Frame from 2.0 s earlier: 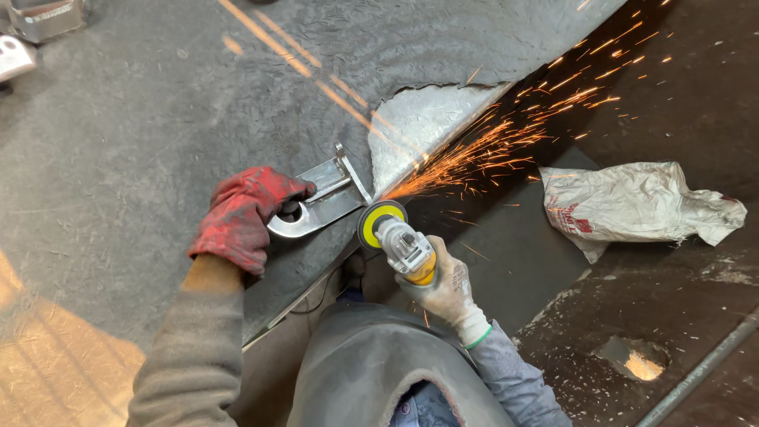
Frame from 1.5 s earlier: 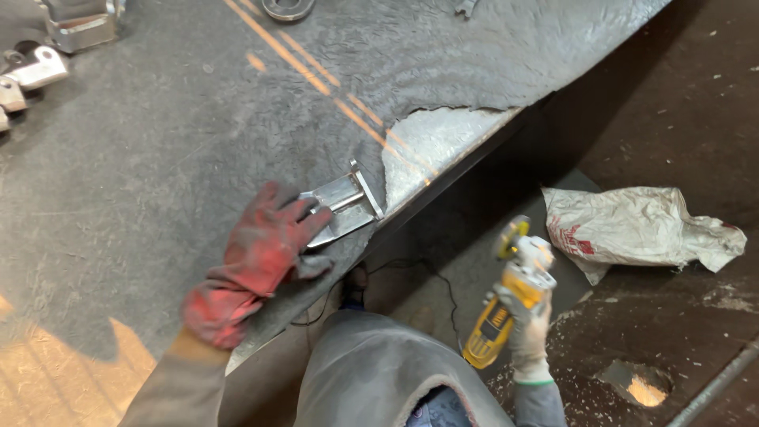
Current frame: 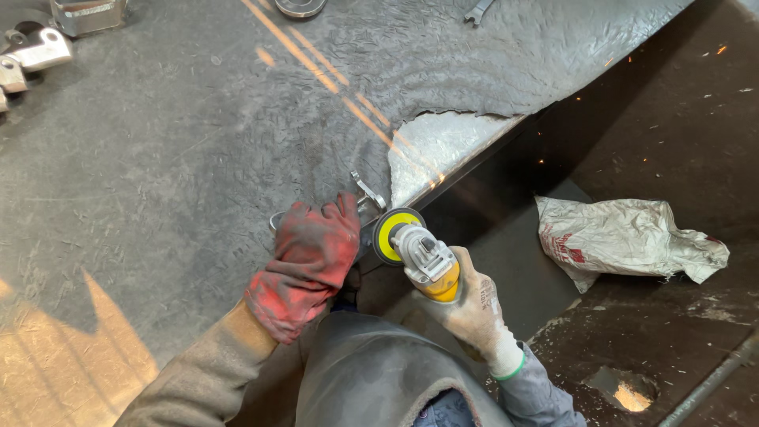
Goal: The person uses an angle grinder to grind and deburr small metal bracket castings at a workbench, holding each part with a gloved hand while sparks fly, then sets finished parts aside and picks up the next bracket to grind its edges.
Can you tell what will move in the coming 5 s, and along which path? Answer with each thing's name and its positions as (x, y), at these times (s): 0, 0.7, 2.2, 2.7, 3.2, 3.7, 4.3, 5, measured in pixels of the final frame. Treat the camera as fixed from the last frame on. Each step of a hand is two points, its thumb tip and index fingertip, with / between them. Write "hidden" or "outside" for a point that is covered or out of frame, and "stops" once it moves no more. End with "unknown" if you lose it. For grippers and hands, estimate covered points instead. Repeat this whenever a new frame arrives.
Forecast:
yellow angle grinder: (433, 269) (430, 261) (494, 262) (419, 210) (412, 207) (403, 214) (403, 215) (372, 226)
left hand: (342, 228)/(339, 221) (335, 230)/(335, 214) (326, 225)/(327, 187) (328, 216)/(319, 180) (331, 216)/(320, 179) (325, 213)/(318, 179) (326, 215)/(319, 182) (325, 207)/(321, 187)
right hand: (413, 291)/(436, 250) (410, 285)/(433, 243) (473, 276)/(491, 244) (398, 233)/(427, 191) (388, 227)/(420, 175) (382, 236)/(409, 193) (384, 238)/(412, 191) (357, 249)/(379, 200)

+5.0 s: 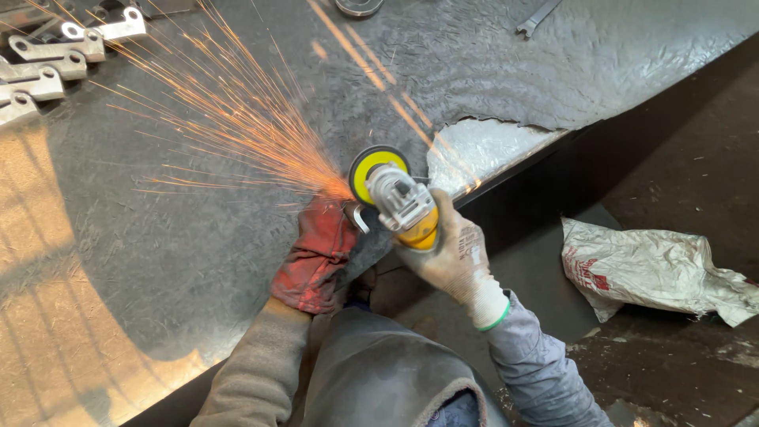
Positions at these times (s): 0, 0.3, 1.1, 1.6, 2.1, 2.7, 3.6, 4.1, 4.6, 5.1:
yellow angle grinder: (410, 219) (400, 220) (401, 217) (478, 227) (479, 228) (470, 229) (448, 213) (498, 249) (547, 296) (501, 259)
bent steel bracket with round hole: (365, 211) (363, 216) (366, 221) (383, 191) (379, 192) (375, 190) (364, 198) (372, 170) (373, 122) (397, 213)
left hand: (362, 198)/(360, 178) (365, 197)/(362, 174) (364, 201)/(357, 173) (356, 187)/(354, 168) (345, 226)/(336, 207) (345, 232)/(338, 220) (358, 211)/(354, 209) (354, 167)/(349, 171) (375, 89)/(361, 104) (394, 180)/(374, 186)
right hand: (393, 240)/(420, 194) (385, 242)/(406, 192) (395, 241)/(411, 185) (452, 238)/(476, 213) (456, 221)/(476, 196) (448, 227)/(470, 204) (429, 228)/(467, 189) (475, 252)/(497, 223) (532, 292)/(551, 267) (481, 258)/(495, 231)

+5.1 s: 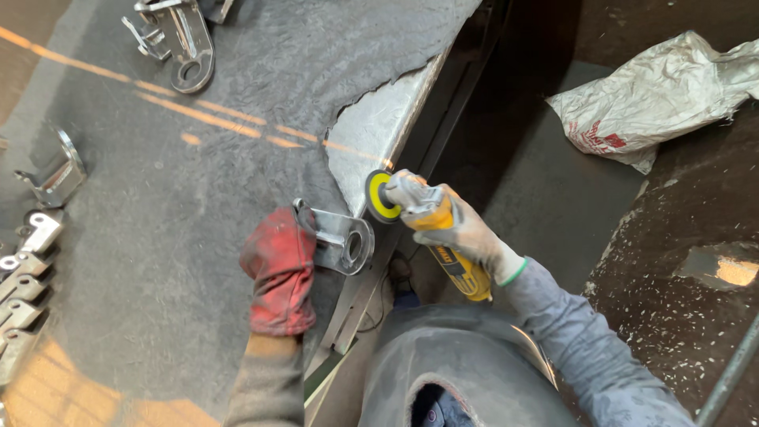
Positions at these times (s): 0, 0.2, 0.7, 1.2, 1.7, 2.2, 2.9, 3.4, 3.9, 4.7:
yellow angle grinder: (436, 225) (426, 222) (422, 219) (424, 222) (425, 223) (419, 269) (459, 232) (437, 238) (430, 273) (434, 267)
left hand: (309, 213)/(301, 227) (310, 214)/(302, 227) (313, 220)/(303, 232) (314, 217)/(303, 228) (316, 225)/(302, 235) (317, 218)/(301, 226) (296, 246)/(278, 252) (310, 248)/(291, 251) stops
right hand: (416, 237)/(417, 203) (406, 240)/(402, 204) (409, 249)/(399, 199) (412, 253)/(404, 200) (411, 254)/(410, 202) (414, 288)/(418, 238) (434, 250)/(440, 213) (422, 265)/(416, 222) (423, 303)/(417, 263) (418, 292)/(420, 254)

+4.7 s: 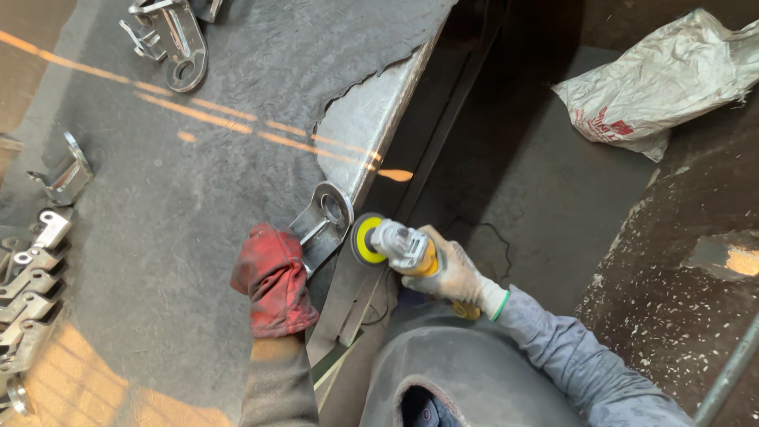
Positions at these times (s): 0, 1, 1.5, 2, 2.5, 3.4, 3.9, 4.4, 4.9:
yellow angle grinder: (420, 259) (499, 234) (524, 236) (447, 194) (294, 133) (296, 162) (286, 149) (292, 163) (287, 202)
bent steel bracket with round hole: (318, 229) (311, 228) (305, 222) (280, 208) (292, 200) (293, 209) stops
left hand: (303, 241)/(280, 242) (309, 265)/(288, 235) (311, 273)/(292, 246) (293, 226)/(263, 218) (304, 232)/(274, 218) (302, 228)/(278, 218) stops
right hand: (404, 283)/(406, 246) (485, 236)/(494, 200) (512, 226)/(518, 202) (429, 200)/(434, 167) (285, 158)/(283, 114) (301, 195)/(287, 147) (291, 180)/(278, 131) (298, 193)/(282, 146) (296, 233)/(282, 177)

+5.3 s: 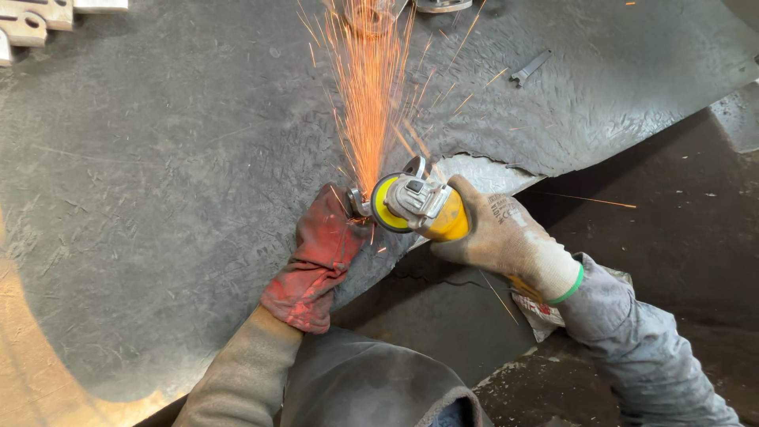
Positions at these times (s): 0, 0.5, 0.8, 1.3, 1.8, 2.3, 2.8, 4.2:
yellow angle grinder: (440, 213) (498, 205) (460, 230) (428, 237) (426, 230) (428, 221) (434, 209) (441, 233)
bent steel bracket with round hole: (375, 202) (390, 195) (387, 196) (395, 194) (393, 187) (396, 181) hidden (390, 190)
right hand: (436, 249)/(448, 200) (481, 230)/(500, 182) (450, 261)/(456, 208) (431, 278)/(415, 231) (419, 271)/(423, 222) (418, 263)/(426, 215) (420, 246)/(409, 191) (439, 267)/(447, 209)

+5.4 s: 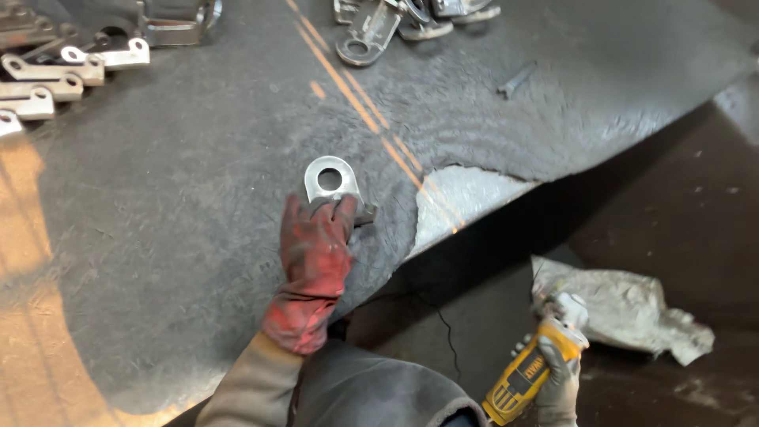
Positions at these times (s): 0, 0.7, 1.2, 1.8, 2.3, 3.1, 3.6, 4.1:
yellow angle grinder: (541, 356) (557, 389) (530, 347) (454, 296) (455, 297) (438, 272) (463, 278) (409, 231)
bent steel bracket with round hole: (336, 197) (365, 214) (360, 240) (363, 246) (361, 241) (354, 232) (322, 262) (317, 258)
left hand: (347, 250)/(348, 209) (364, 185)/(335, 147) (344, 265)/(321, 263) (346, 271)/(338, 256) (343, 265)/(331, 258) (338, 253)/(319, 257) (288, 213)/(272, 214) (299, 237)/(282, 234)
right hand: (542, 337)/(548, 319) (574, 371)/(565, 354) (519, 343)/(529, 315) (432, 318)/(454, 279) (431, 314)/(453, 277) (418, 292)/(439, 256) (439, 292)/(453, 262) (395, 256)/(407, 216)

